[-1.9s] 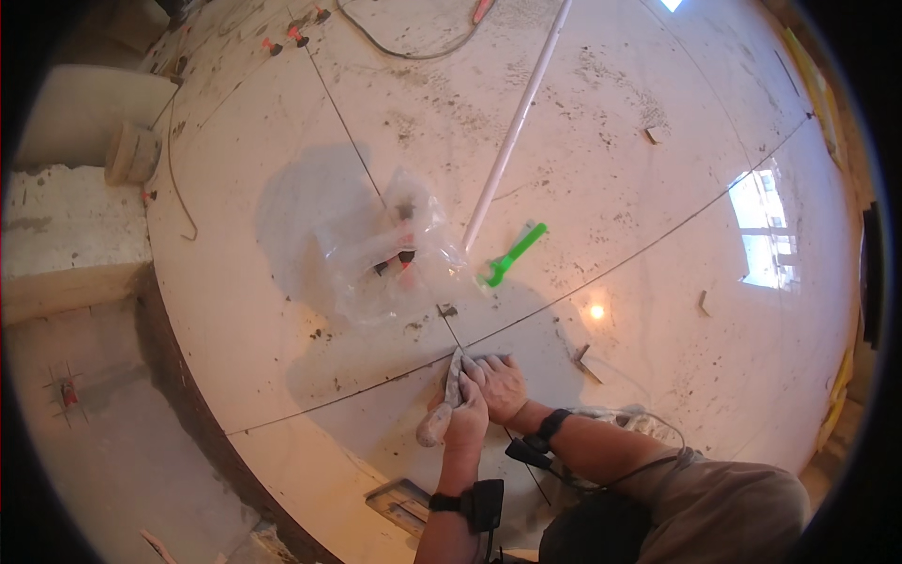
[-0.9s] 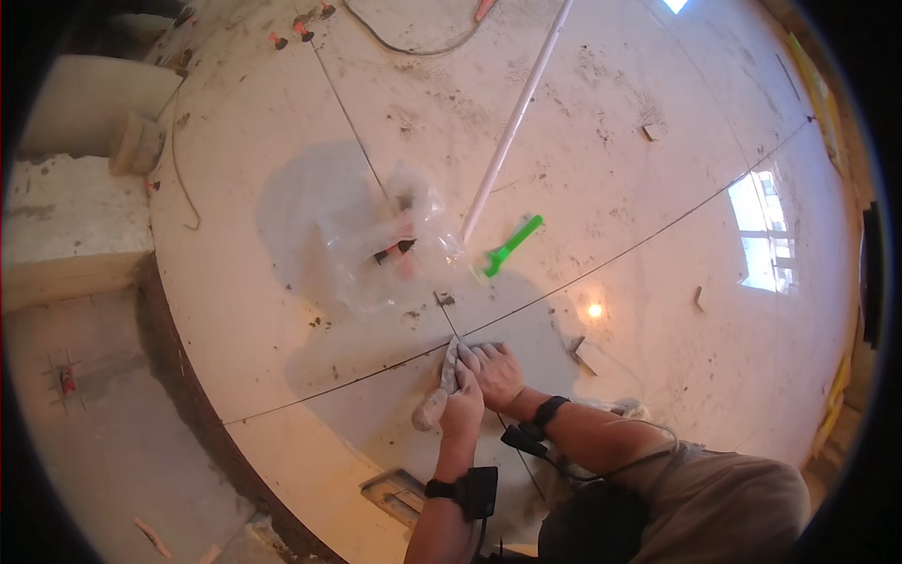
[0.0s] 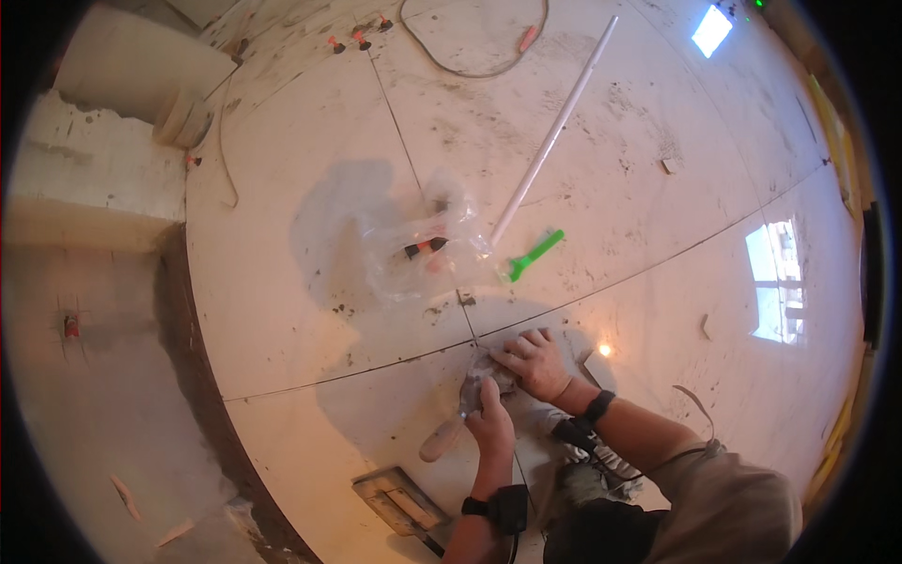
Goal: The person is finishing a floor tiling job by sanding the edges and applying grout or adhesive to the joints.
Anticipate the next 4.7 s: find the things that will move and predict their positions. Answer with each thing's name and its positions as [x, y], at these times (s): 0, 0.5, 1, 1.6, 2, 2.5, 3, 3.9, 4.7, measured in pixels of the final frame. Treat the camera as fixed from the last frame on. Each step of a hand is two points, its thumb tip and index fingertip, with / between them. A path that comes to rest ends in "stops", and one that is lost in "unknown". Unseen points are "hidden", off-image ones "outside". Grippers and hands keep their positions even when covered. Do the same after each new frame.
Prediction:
putty knife with wooden handle: [469, 399] [500, 374] [498, 382] [499, 382] [500, 385] [500, 383] [499, 383] [503, 381] [510, 391]
left hand: [485, 380]/[483, 370] [518, 358]/[487, 349] [482, 359]/[470, 348] [485, 362]/[469, 351] [486, 361]/[467, 352] [487, 361]/[467, 353] [485, 361]/[467, 354] [483, 358]/[470, 351] [472, 363]/[460, 358]
right hand: [509, 369]/[493, 351] [518, 351]/[491, 340] [517, 350]/[493, 339] [519, 355]/[492, 342] [516, 360]/[495, 343] [517, 354]/[495, 342] [515, 354]/[495, 342] [513, 360]/[494, 343] [532, 373]/[507, 365]

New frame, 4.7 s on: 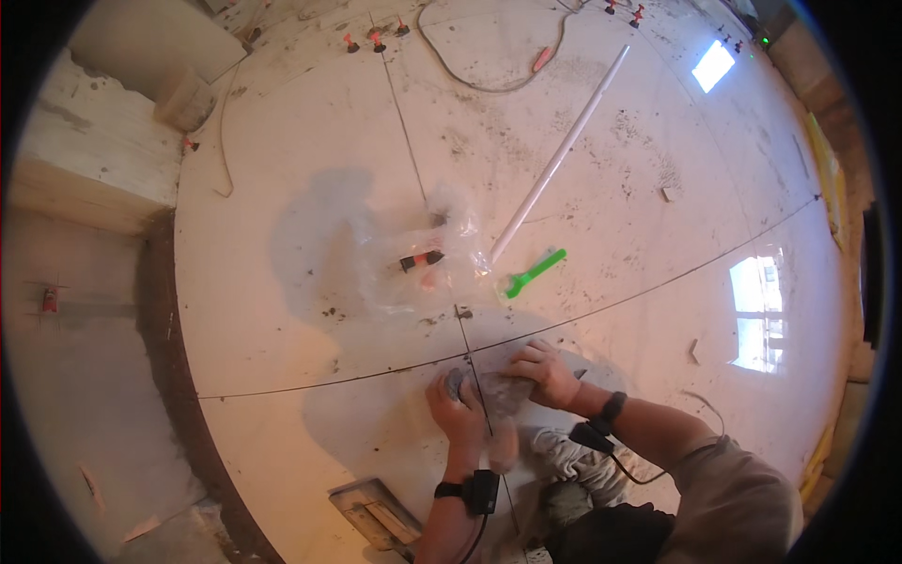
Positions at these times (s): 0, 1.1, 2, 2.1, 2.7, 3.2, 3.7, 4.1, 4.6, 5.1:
putty knife with wooden handle: [503, 406] [536, 350] [538, 354] [538, 354] [520, 368] [498, 351] [481, 345] [466, 352] [489, 365] [491, 367]
small gray utility knife: [454, 384] [442, 364] [442, 364] [442, 364] [454, 365] [459, 361] [460, 360] hidden hidden hidden
left hand: [465, 376]/[453, 371] [466, 355]/[455, 370] [463, 361]/[456, 367] [463, 360]/[455, 369] [473, 363]/[454, 375] [471, 352]/[459, 365] [476, 355]/[460, 369] [473, 359]/[458, 360] [477, 370]/[474, 357] [477, 366]/[468, 354]
right hand: [526, 389]/[502, 380] [512, 385]/[513, 375] [512, 383]/[513, 373] [512, 383]/[513, 374] [511, 381]/[504, 370] [505, 353]/[497, 345] [501, 349]/[500, 342] [496, 350]/[496, 343] [509, 352]/[500, 345] [514, 353]/[499, 346]

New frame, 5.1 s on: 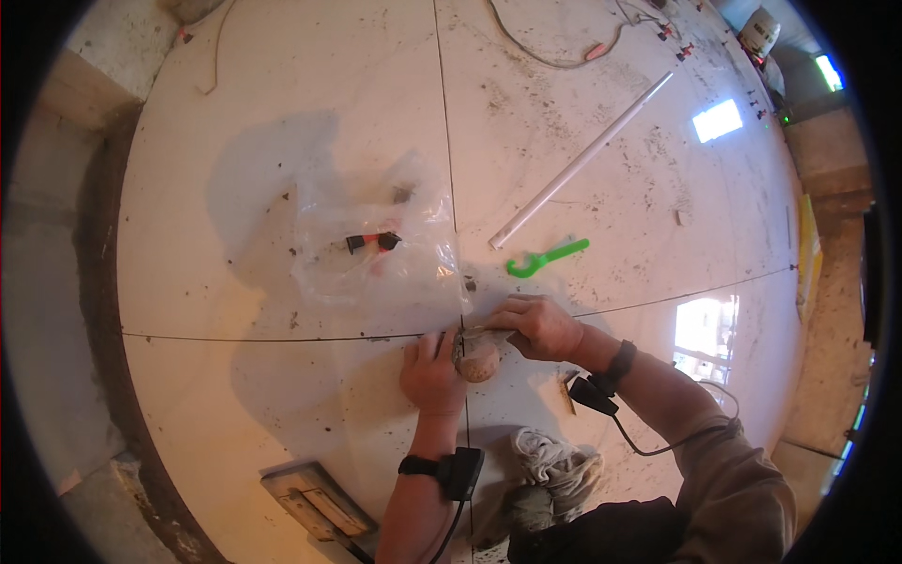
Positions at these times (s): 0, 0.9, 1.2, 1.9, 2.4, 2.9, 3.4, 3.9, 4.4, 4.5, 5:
putty knife with wooden handle: [479, 351] [501, 361] [496, 360] [485, 319] [463, 318] [477, 333] [546, 308] [568, 332] [561, 330] [560, 329] [574, 326]
small gray utility knife: hidden hidden hidden [453, 337] [446, 339] [440, 341] [433, 343] [423, 327] [432, 334] [430, 336] [532, 370]
left hand: [459, 347]/[451, 332] [452, 346]/[459, 332] [450, 347]/[457, 333] [454, 339]/[454, 324] [454, 332]/[449, 322] [450, 334]/[453, 329] [444, 335]/[440, 318] [439, 324]/[426, 324] [438, 332]/[433, 333] [437, 332]/[432, 333] [529, 390]/[518, 353]
right hand: [506, 339]/[494, 328] [510, 341]/[486, 327] [503, 342]/[482, 328] [496, 333]/[494, 325] [494, 326]/[491, 320] [500, 332]/[492, 325] [521, 328]/[514, 313] [545, 373]/[544, 367] [537, 371]/[536, 365] [536, 371]/[536, 367] [562, 364]/[563, 354]

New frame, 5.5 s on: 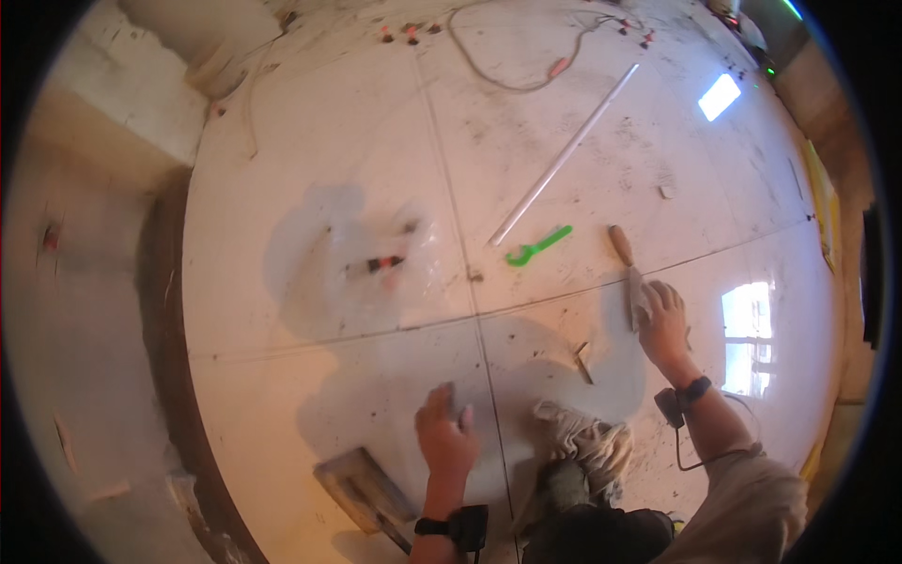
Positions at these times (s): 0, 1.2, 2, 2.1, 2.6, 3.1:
putty knife with wooden handle: [631, 275] [648, 283] stops
small gray utility knife: [454, 402] [308, 452] [300, 436] [297, 433] [315, 478] [316, 502]
left hand: [469, 412]/[448, 387] [319, 450]/[293, 444] [310, 435]/[287, 429] [307, 433]/[285, 426] [341, 508]/[310, 467] [347, 529]/[308, 492]
right hand: [651, 301]/[657, 280] [461, 365]/[467, 325] [515, 489]/[534, 462] [578, 545]/[596, 523] outside [404, 515]/[419, 510]

